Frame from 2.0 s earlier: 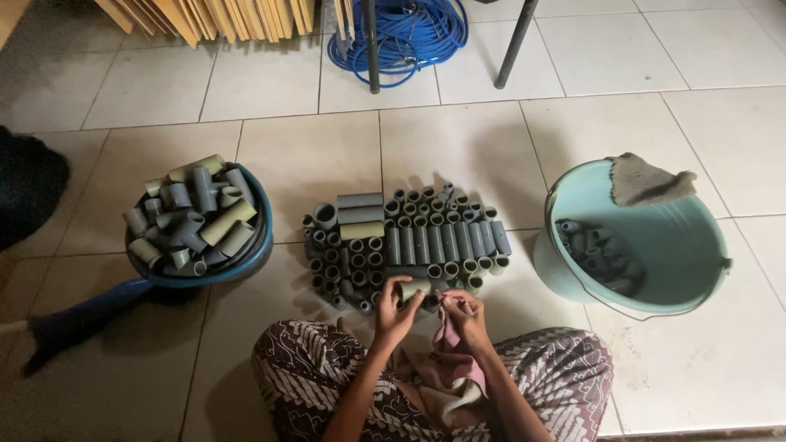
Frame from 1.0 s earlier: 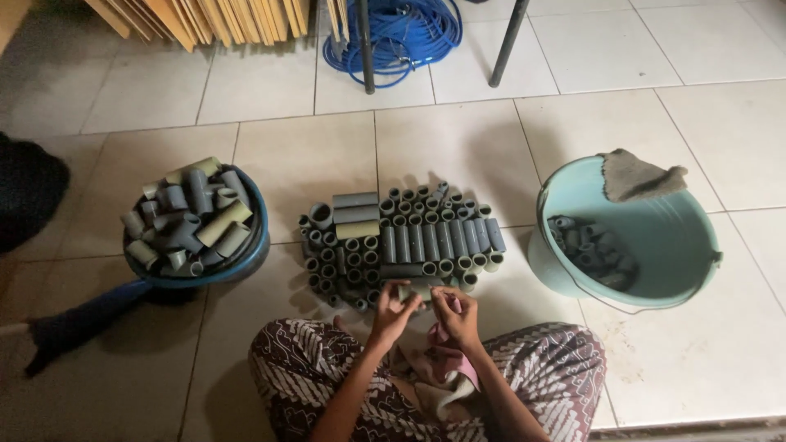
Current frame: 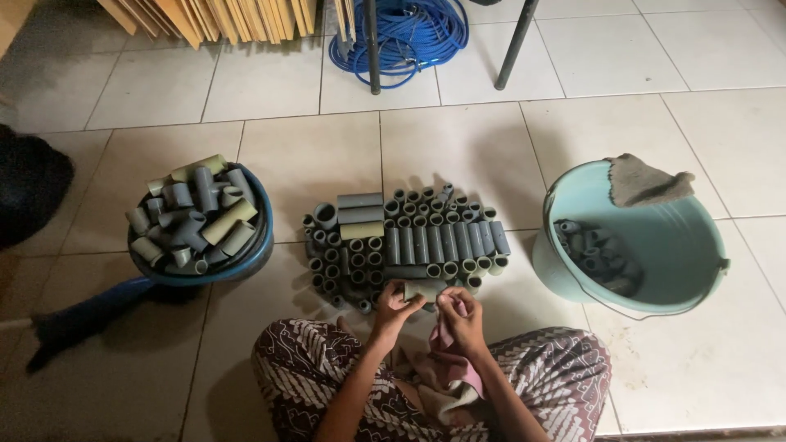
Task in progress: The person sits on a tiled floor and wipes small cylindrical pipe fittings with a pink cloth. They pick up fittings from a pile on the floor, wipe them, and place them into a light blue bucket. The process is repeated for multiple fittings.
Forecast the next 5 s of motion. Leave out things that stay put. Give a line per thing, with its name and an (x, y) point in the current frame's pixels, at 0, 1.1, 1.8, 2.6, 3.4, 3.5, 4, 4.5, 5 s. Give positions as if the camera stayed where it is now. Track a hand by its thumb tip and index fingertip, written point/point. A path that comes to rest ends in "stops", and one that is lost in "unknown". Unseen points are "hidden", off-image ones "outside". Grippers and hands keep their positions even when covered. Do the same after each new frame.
pink cloth: (451, 366) (447, 367) (459, 393) (495, 395) (475, 405) (476, 413) (488, 419) (508, 387) (511, 383)
greenish-gray pipe fitting: (420, 292) (412, 292) (430, 334) (460, 362) (433, 363) (433, 366) (419, 344) (448, 292) (450, 285)
left hand: (423, 297)/(411, 283) (413, 299)/(405, 280) (429, 343)/(438, 318) (472, 367)/(458, 364) (445, 367)/(443, 338) (443, 372)/(444, 344) (428, 357)/(428, 335) (457, 302)/(452, 283) (452, 295)/(456, 279)
right hand: (439, 297)/(439, 295) (424, 310)/(426, 323) (442, 359)/(439, 362) (482, 359)/(470, 371) (455, 361)/(463, 382) (457, 369)/(471, 394) (474, 355)/(472, 371) (527, 338)/(527, 349) (525, 333)/(525, 343)

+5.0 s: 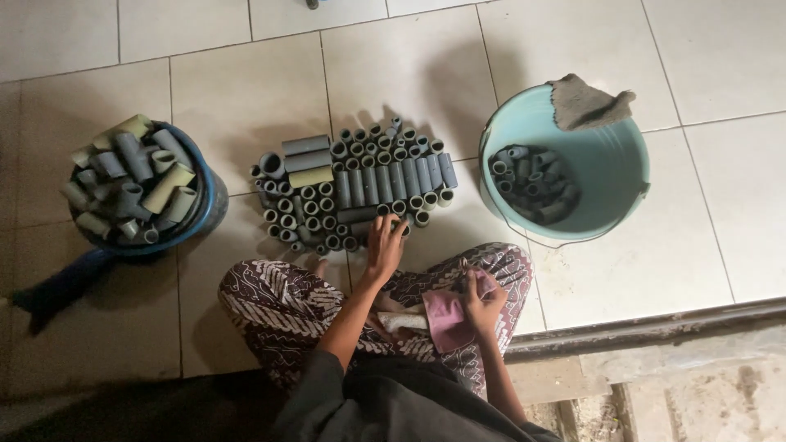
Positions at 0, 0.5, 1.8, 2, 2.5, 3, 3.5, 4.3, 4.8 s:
pink cloth: (450, 316) (449, 315) (479, 299) (485, 298) (478, 294) (480, 301) (465, 337) (405, 378) (390, 371)
small gray pipe fitting: hidden hidden hidden hidden (550, 160) (557, 206) (453, 280) (382, 308) (382, 297)
left hand: (404, 237)/(406, 222) (409, 235)/(398, 220) (516, 169)/(529, 156) (536, 175)/(545, 147) (549, 168)/(561, 153) (551, 227)/(574, 193) (459, 305)/(455, 265) (397, 329)/(382, 294) (393, 311)/(377, 286)
right hand: (463, 272)/(463, 280) (464, 273)/(464, 281) (498, 251)/(503, 254) (500, 250)/(506, 252) (495, 251)/(501, 255) (525, 251)/(519, 249) (469, 294)/(476, 286) (399, 347)/(402, 335) (391, 347)/(397, 330)

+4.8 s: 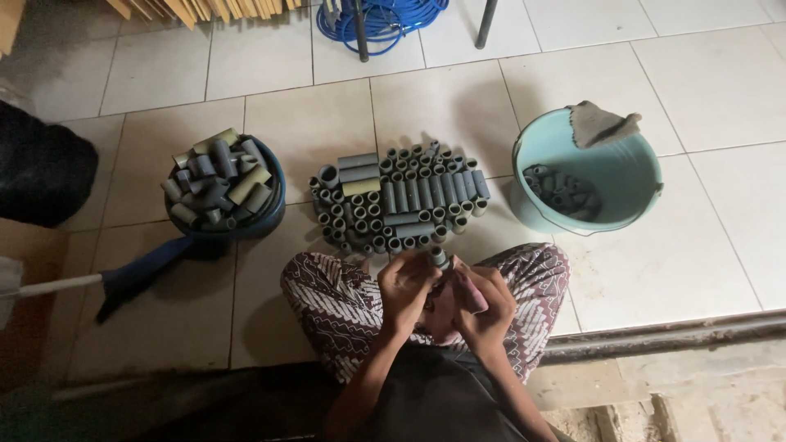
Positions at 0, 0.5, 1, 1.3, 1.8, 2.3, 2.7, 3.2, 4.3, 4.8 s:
pink cloth: (452, 307) (453, 307) (458, 296) (458, 294) (457, 292) (471, 305) (463, 291) (457, 299) (459, 302) (454, 313)
small gray pipe fitting: (438, 258) (447, 258) (450, 250) (439, 257) (437, 269) (448, 286) (441, 262) (438, 264) (442, 277) (439, 282)
left hand: (448, 270)/(434, 249) (460, 272)/(446, 252) (456, 267)/(438, 252) (449, 276)/(431, 260) (448, 278)/(439, 266) (444, 301)/(444, 281) (436, 278)/(429, 258) (437, 277)/(433, 261) (440, 288)/(436, 277) (438, 299)/(435, 285)
right hand: (453, 286)/(457, 272) (460, 275)/(461, 264) (461, 265)/(460, 261) (464, 262)/(463, 259) (456, 267)/(453, 258) (465, 273)/(458, 278) (475, 272)/(473, 262) (460, 265)/(456, 254) (468, 277)/(461, 276) (465, 291)/(460, 281)

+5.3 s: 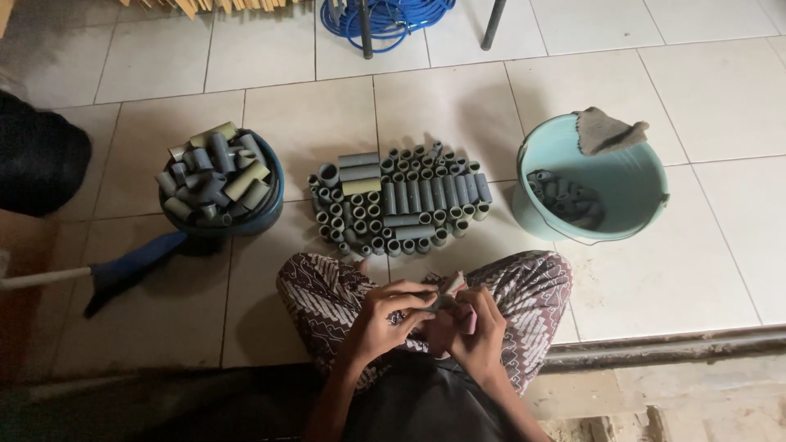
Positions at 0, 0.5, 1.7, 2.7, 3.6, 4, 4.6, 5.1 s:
pink cloth: (450, 327) (446, 324) (442, 303) (432, 317) (439, 311) (423, 306) (433, 336) (434, 338)
small gray pipe fitting: (438, 301) (438, 292) (433, 273) (410, 275) (412, 263) (410, 256) (419, 277) (419, 276)
left hand: (433, 315)/(434, 307) (427, 307)/(432, 292) (437, 283)/(434, 266) (415, 280)/(410, 261) (409, 268)/(407, 248) (405, 260)/(410, 243) (417, 280)/(420, 268) (431, 293)/(428, 265)
right hand: (452, 309)/(456, 305) (437, 307)/(444, 298) (448, 269)/(440, 263) (433, 283)/(428, 284) (439, 287)/(431, 292) (418, 277)/(407, 268) (439, 296)/(435, 294) (440, 306)/(430, 303)

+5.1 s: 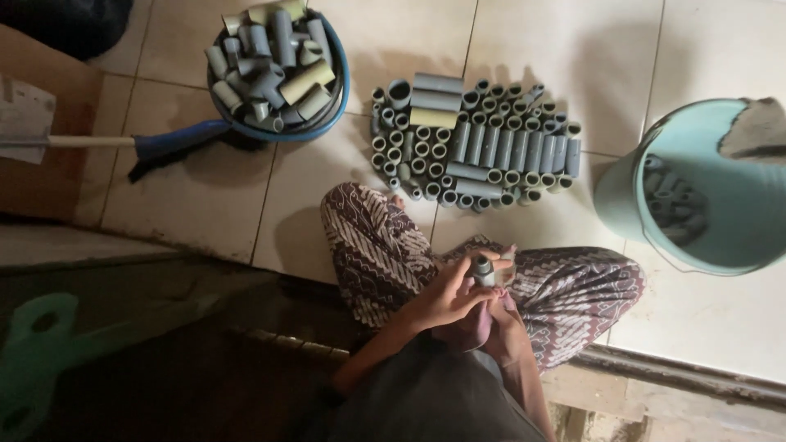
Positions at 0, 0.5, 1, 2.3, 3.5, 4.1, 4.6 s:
pink cloth: (472, 324) (487, 341) (485, 327) (473, 304) (484, 294) (476, 299) (527, 288)
small gray pipe fitting: (484, 271) (488, 295) (504, 287) (469, 266) (471, 255) (467, 242) (540, 215)
left hand: (493, 295)/(498, 261) (493, 316)/(508, 293) (499, 301)/(507, 287) (460, 271)/(481, 248) (477, 262)/(485, 241) (469, 243)/(476, 230) (536, 224)/(545, 209)
right hand: (489, 296)/(477, 285) (499, 300)/(489, 324) (494, 306)/(498, 292) (471, 293)/(461, 283) (487, 273)/(479, 274) (476, 285)/(478, 297) (568, 274)/(567, 275)

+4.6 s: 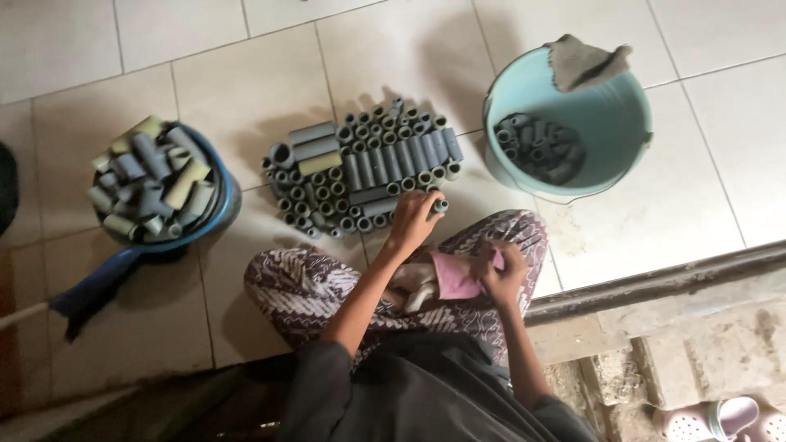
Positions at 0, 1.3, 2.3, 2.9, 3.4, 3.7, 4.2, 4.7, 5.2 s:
pink cloth: (457, 275) (460, 264) (461, 269) (467, 269) (471, 266) (468, 266) (461, 268) (459, 269) (474, 284)
small gray pipe fitting: (437, 207) (446, 180) (465, 171) hidden hidden hidden hidden hidden hidden
wide gray pipe fitting: hidden hidden hidden hidden hidden (538, 129) (555, 122) (529, 185) (406, 294)
left hand: (444, 215)/(443, 200) (453, 189)/(449, 185) (483, 120)/(461, 137) (528, 147)/(542, 125) (533, 162)/(540, 128) (535, 132)/(544, 130) (550, 128)/(562, 122) (538, 206)/(528, 142) (420, 315)/(422, 274)
right hand: (484, 247)/(484, 248) (491, 233)/(489, 236) (493, 239)/(490, 240) (491, 242)/(489, 239) (493, 240)/(488, 233) (490, 242)/(487, 232) (483, 242)/(484, 238) (488, 243)/(490, 235) (483, 285)/(497, 276)

